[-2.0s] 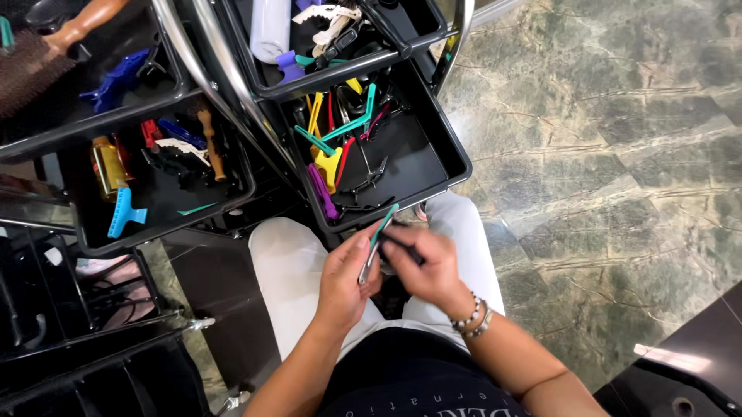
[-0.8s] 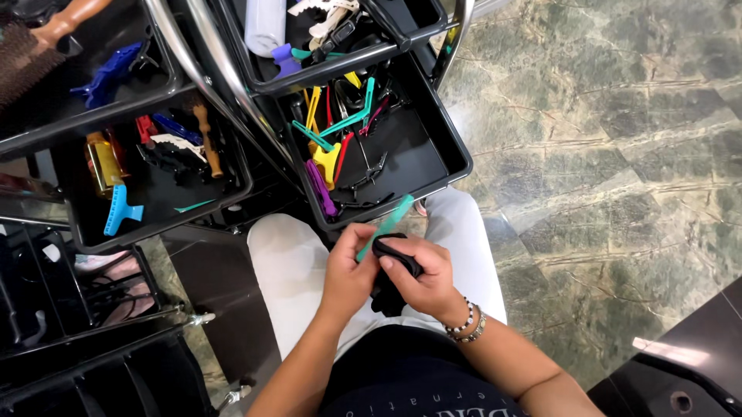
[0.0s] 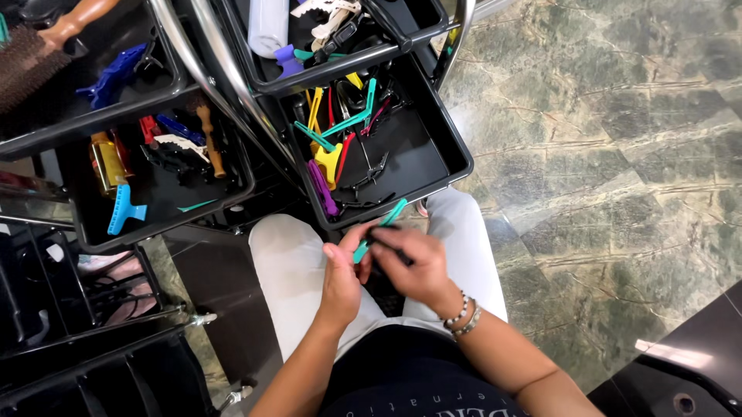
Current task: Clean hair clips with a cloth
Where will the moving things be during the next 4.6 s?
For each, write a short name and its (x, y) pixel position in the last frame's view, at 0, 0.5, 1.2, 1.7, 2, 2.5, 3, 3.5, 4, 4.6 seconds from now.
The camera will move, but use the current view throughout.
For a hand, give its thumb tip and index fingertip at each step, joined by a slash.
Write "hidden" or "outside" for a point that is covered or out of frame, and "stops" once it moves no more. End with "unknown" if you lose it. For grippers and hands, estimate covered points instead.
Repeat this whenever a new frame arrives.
black cloth: (388, 253) (384, 251) (393, 244) (406, 240) (393, 259) (402, 250) (413, 275) (427, 287) (395, 280) (436, 194)
long teal hair clip: (380, 229) (382, 218) (383, 221) (381, 230) (383, 227) (378, 237) (385, 262) (397, 288) (411, 217) (391, 148)
left hand: (328, 245)/(380, 226) (336, 237)/(382, 211) (378, 248)/(386, 210) (374, 257)/(386, 220) (373, 254)/(385, 220) (375, 255)/(385, 225) (386, 281)/(393, 242) (405, 301)/(416, 253) (391, 268)/(413, 202) (375, 192)/(397, 173)
right hand: (375, 246)/(371, 232) (371, 254)/(368, 240) (378, 239)/(378, 225) (403, 208)/(404, 194) (380, 240)/(380, 224) (397, 218)/(397, 205) (412, 234)/(410, 218) (434, 251)/(438, 232) (388, 271)/(386, 248) (458, 135)/(454, 124)

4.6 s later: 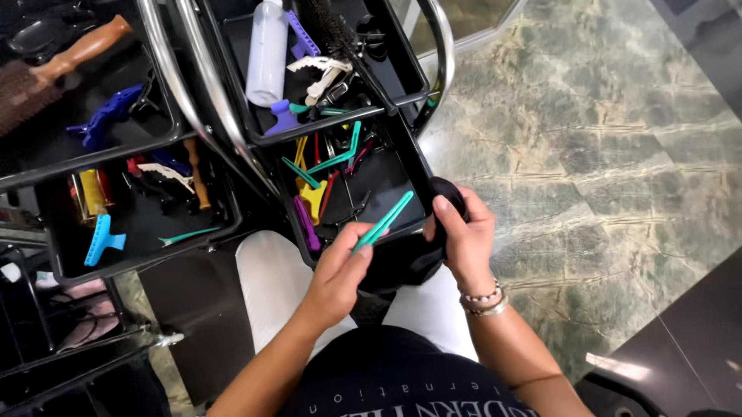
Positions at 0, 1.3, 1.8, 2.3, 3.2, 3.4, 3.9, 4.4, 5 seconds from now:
black cloth: (417, 249) (402, 270) (424, 253) (407, 250) (400, 228) (397, 223) (396, 225) (401, 217) (354, 206)
long teal hair clip: (384, 222) (417, 216) (413, 216) (392, 230) (324, 109) (318, 95) stops
yellow butterfly hair clip: (313, 198) (313, 198) (313, 198) (313, 198) (313, 198) (313, 198) (320, 184) (325, 187) (337, 188)
left hand: (365, 251)/(385, 233) (387, 235)/(384, 239) (399, 239)/(381, 245) (390, 242)/(378, 251) (312, 115)/(303, 106) (306, 109)/(297, 72) (309, 187)/(304, 182) (313, 184)/(320, 167) (311, 165)/(348, 155)
right hand: (439, 199)/(435, 189) (406, 226)/(414, 219) (457, 189)/(452, 183) (402, 203)/(402, 213) (350, 120)/(357, 97) (354, 111)/(358, 98) (355, 110)/(356, 98) (382, 146)/(384, 122) (345, 216)/(344, 202)

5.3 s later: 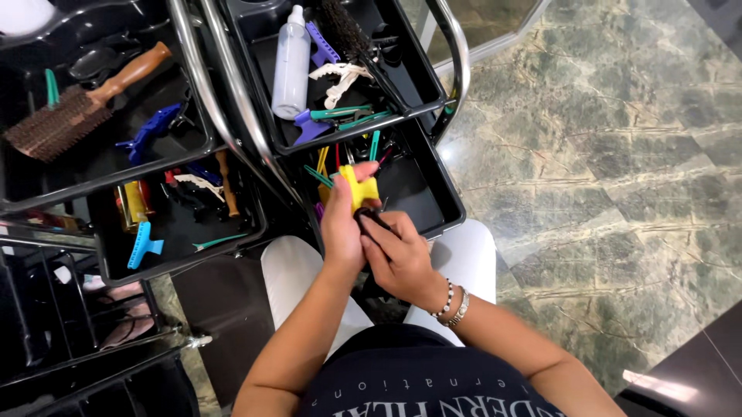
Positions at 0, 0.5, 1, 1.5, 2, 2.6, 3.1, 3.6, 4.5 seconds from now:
black cloth: (373, 225) (382, 294) (389, 289) (377, 291) (370, 291) (390, 285) (390, 282) (384, 288) (384, 269)
yellow butterfly hair clip: (358, 186) (358, 193) (353, 209) (359, 199) (350, 200) (358, 202) (354, 208) (354, 199) (353, 216)
left hand: (332, 177)/(369, 165) (349, 193)/(377, 171) (329, 199)/(355, 172) (333, 193)/(362, 166) (323, 191)/(345, 155) (347, 197)/(367, 167) (333, 197)/(349, 167) (340, 196)/(357, 165) (322, 186)/(352, 211)
right hand: (367, 233)/(360, 214) (367, 225)/(362, 198) (367, 223)/(364, 200) (364, 241)/(357, 217) (360, 245)/(359, 219) (370, 215)/(365, 197) (370, 217)/(364, 199) (364, 224)/(364, 199) (377, 224)/(377, 200)

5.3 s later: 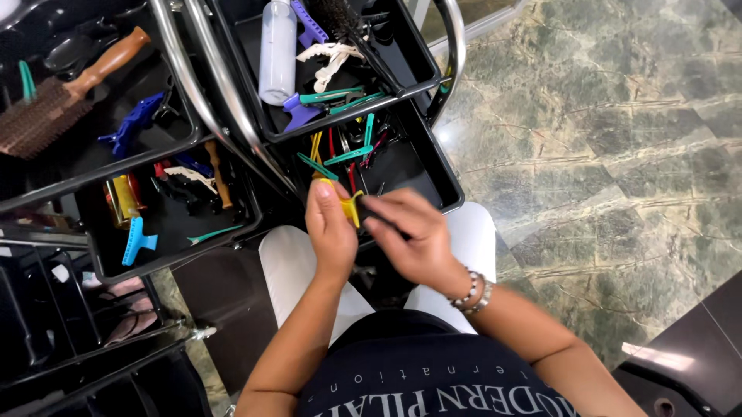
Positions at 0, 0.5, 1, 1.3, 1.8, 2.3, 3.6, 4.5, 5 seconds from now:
black cloth: (377, 257) (370, 281) (381, 249) (388, 237) (379, 247) (381, 245) (377, 286) (390, 251) (381, 262)
yellow butterfly hair clip: (349, 206) (349, 199) (355, 206) (341, 204) (357, 223) (359, 218) (352, 208) (366, 227) (359, 227)
left hand: (316, 187)/(346, 198) (330, 180)/(322, 153) (330, 174)/(361, 162) (321, 168)/(350, 163) (344, 180)/(366, 185) (343, 181)/(369, 184) (332, 174)/(363, 176) (357, 187)/(379, 193) (346, 179)/(373, 181)
right hand: (367, 219)/(365, 200) (348, 239)/(343, 222) (372, 207)/(367, 192) (378, 215)/(375, 193) (367, 199)/(366, 179) (367, 189)/(366, 168) (362, 232)/(352, 214) (380, 206)/(380, 186) (370, 210)/(368, 194)

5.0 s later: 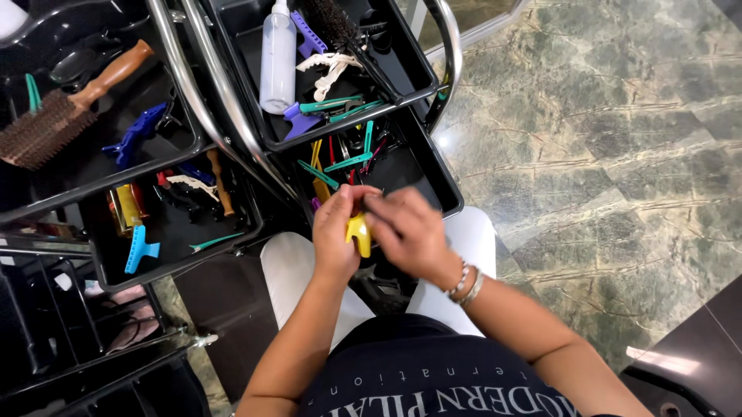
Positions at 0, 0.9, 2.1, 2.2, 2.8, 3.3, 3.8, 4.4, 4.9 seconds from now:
black cloth: (380, 266) (390, 282) (390, 270) (397, 262) (393, 262) (361, 233) (374, 228) (394, 250) (392, 259)
yellow butterfly hair clip: (358, 232) (359, 223) (357, 217) (362, 216) (347, 200) (345, 202) (355, 212) (354, 208) (371, 236)
left hand: (345, 184)/(372, 187) (341, 185)/(367, 184) (337, 201)/(352, 181) (336, 201)/(353, 178) (328, 183)/(343, 190) (310, 183)/(347, 163) (335, 191)/(357, 166) (335, 185)/(363, 186) (351, 201)/(373, 228)
right hand: (370, 216)/(367, 199) (373, 230)/(363, 213) (368, 222)/(369, 214) (376, 215)/(379, 211) (380, 217)/(382, 211) (355, 238)/(346, 223) (351, 234)/(363, 200) (380, 213)/(383, 208) (374, 208)/(373, 193)

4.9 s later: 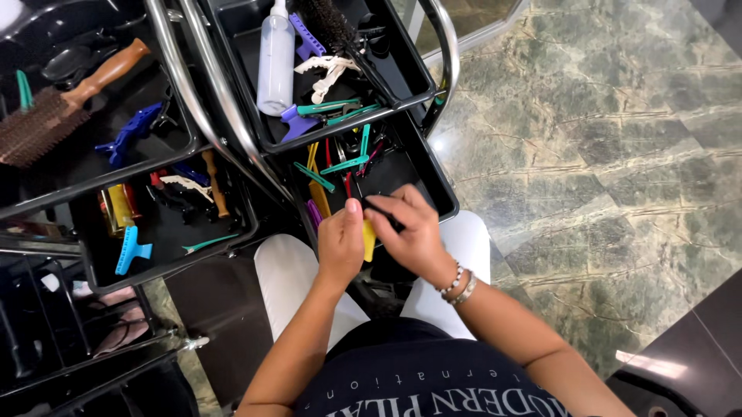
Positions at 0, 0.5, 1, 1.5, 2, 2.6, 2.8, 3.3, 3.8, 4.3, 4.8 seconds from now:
black cloth: (388, 261) (397, 251) (404, 245) (406, 246) (408, 250) (400, 241) (385, 225) (388, 244) (404, 259) (379, 272) (392, 244)
yellow butterfly hair clip: (368, 237) (371, 231) (319, 83) (323, 100) stops
long teal hair clip: (344, 166) (344, 166) (344, 166) (344, 166) (363, 160) (368, 213) (367, 218) (374, 215) (383, 252) (358, 232) (359, 223)
left hand: (348, 203)/(370, 230) (350, 196)/(370, 227) (320, 94)/(315, 85) (301, 100)/(304, 69) (354, 169)/(353, 162) (371, 205)/(378, 175) (363, 198)/(377, 178) (368, 191)/(381, 170) (376, 221)/(390, 199) (345, 204)/(358, 183) (358, 197)/(370, 177)
right hand: (371, 210)/(370, 195) (389, 191)/(385, 180) (412, 192)/(407, 189) (418, 193)/(427, 184) (402, 202)/(407, 186) (400, 198)/(399, 181) (371, 215)/(374, 196) (372, 228)/(374, 216) (394, 211)/(395, 207) (362, 231)/(365, 223) (391, 194)/(390, 181)

